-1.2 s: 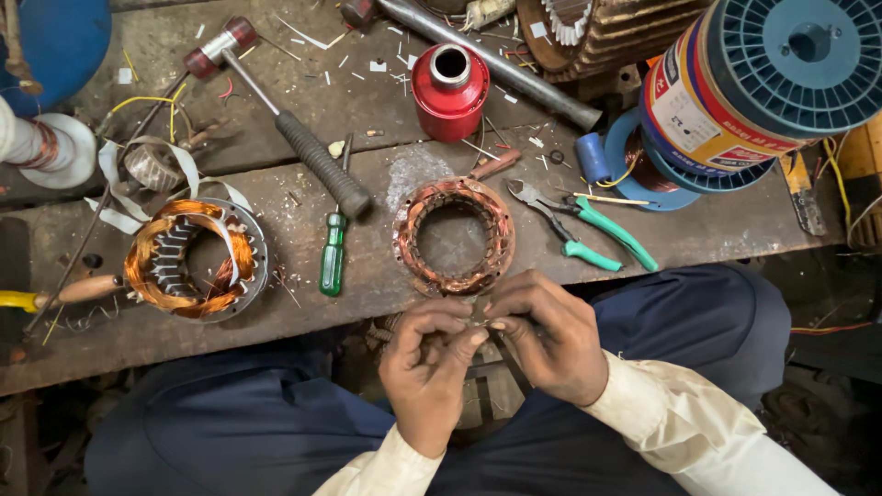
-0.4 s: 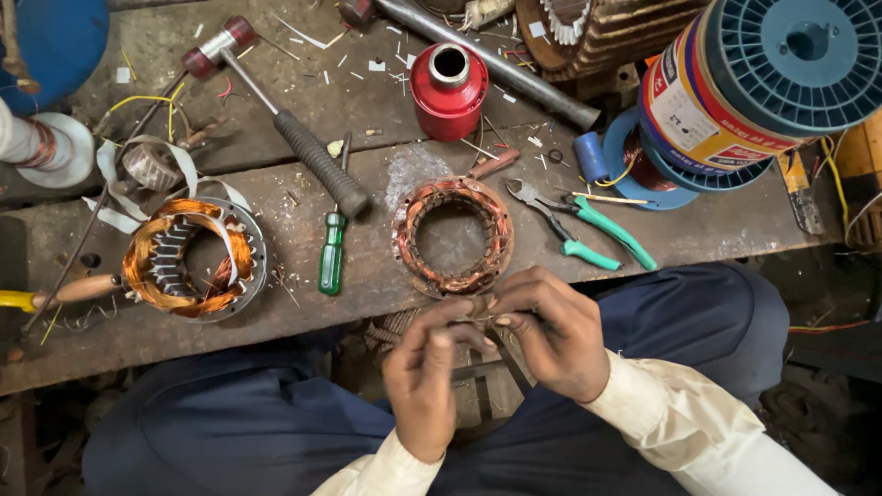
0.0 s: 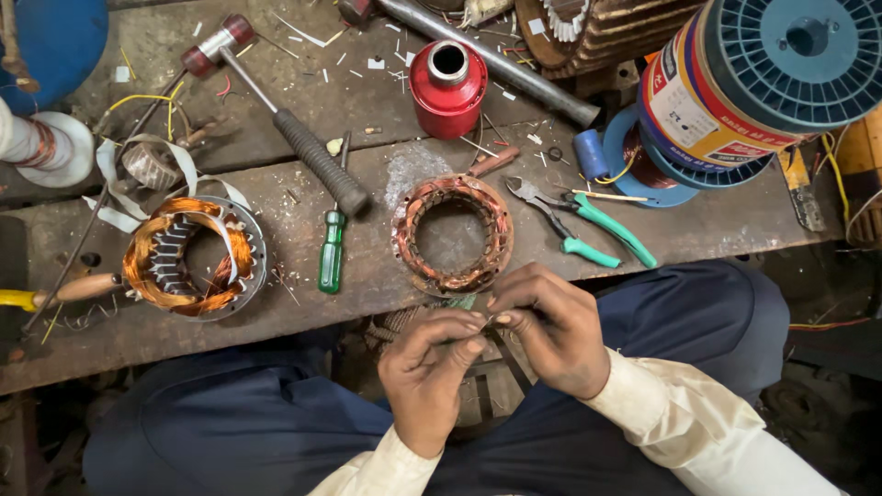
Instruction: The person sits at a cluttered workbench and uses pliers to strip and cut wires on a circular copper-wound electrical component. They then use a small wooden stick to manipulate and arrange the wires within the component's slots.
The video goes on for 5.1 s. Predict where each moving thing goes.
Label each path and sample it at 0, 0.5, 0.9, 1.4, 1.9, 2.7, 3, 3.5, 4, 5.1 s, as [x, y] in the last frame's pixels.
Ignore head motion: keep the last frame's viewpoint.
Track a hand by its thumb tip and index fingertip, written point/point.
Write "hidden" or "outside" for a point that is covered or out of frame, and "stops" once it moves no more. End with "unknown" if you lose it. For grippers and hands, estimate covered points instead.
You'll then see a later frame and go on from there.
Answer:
thin piece of wire: [487, 322] [482, 319] [480, 318] [469, 319] [472, 308] [466, 317] [465, 322] [461, 323] [457, 331] [473, 320]
left hand: [479, 339]/[470, 332] [449, 326]/[461, 313] [483, 339]/[435, 285] [469, 330]/[421, 287] [446, 315]/[420, 282] [442, 315]/[405, 301] [435, 319]/[398, 307] [435, 323]/[403, 317] [401, 342]/[393, 323] [461, 329]/[426, 306]
right hand: [503, 311]/[502, 305] [505, 308]/[505, 305] [496, 316]/[494, 304] [497, 320]/[484, 312] [504, 303]/[492, 296] [505, 310]/[483, 300] stops

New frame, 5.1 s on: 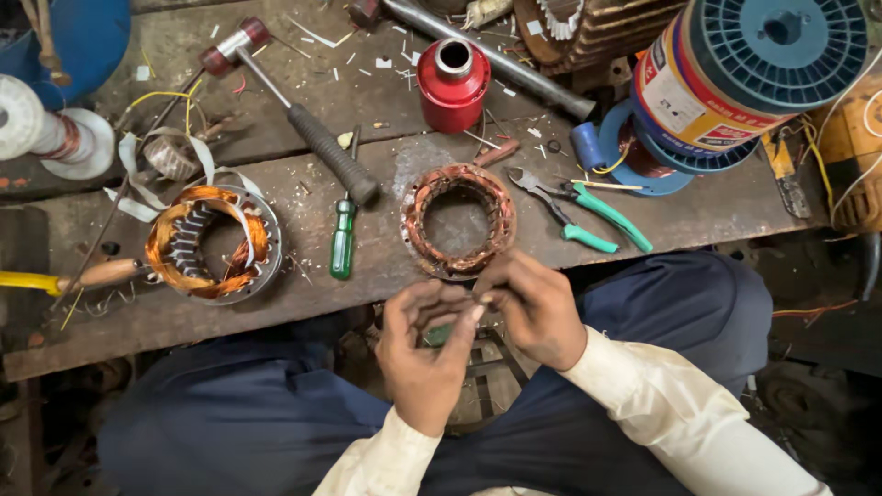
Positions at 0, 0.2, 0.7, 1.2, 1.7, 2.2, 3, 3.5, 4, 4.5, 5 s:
thin piece of wire: [478, 303] [473, 316] [467, 318] [462, 321] [425, 391] [426, 351] [428, 305] hidden hidden hidden hidden
left hand: [467, 312]/[433, 289] [467, 327]/[433, 320] [362, 309]/[342, 305] [442, 323]/[447, 308] [396, 375]/[403, 374] [430, 297]/[429, 293] [428, 332]/[425, 344] [415, 394]/[405, 405] [521, 381]/[477, 294] [546, 413]/[541, 339] [523, 424]/[539, 385]
right hand: [501, 292]/[487, 285] [499, 302]/[482, 296] [511, 346]/[504, 352] [551, 314]/[549, 312] [539, 267]/[548, 245] [540, 363]/[543, 334] [523, 404]/[508, 387] [531, 262]/[506, 210] [512, 256]/[478, 224] [516, 262]/[489, 230] [537, 250]/[507, 201]

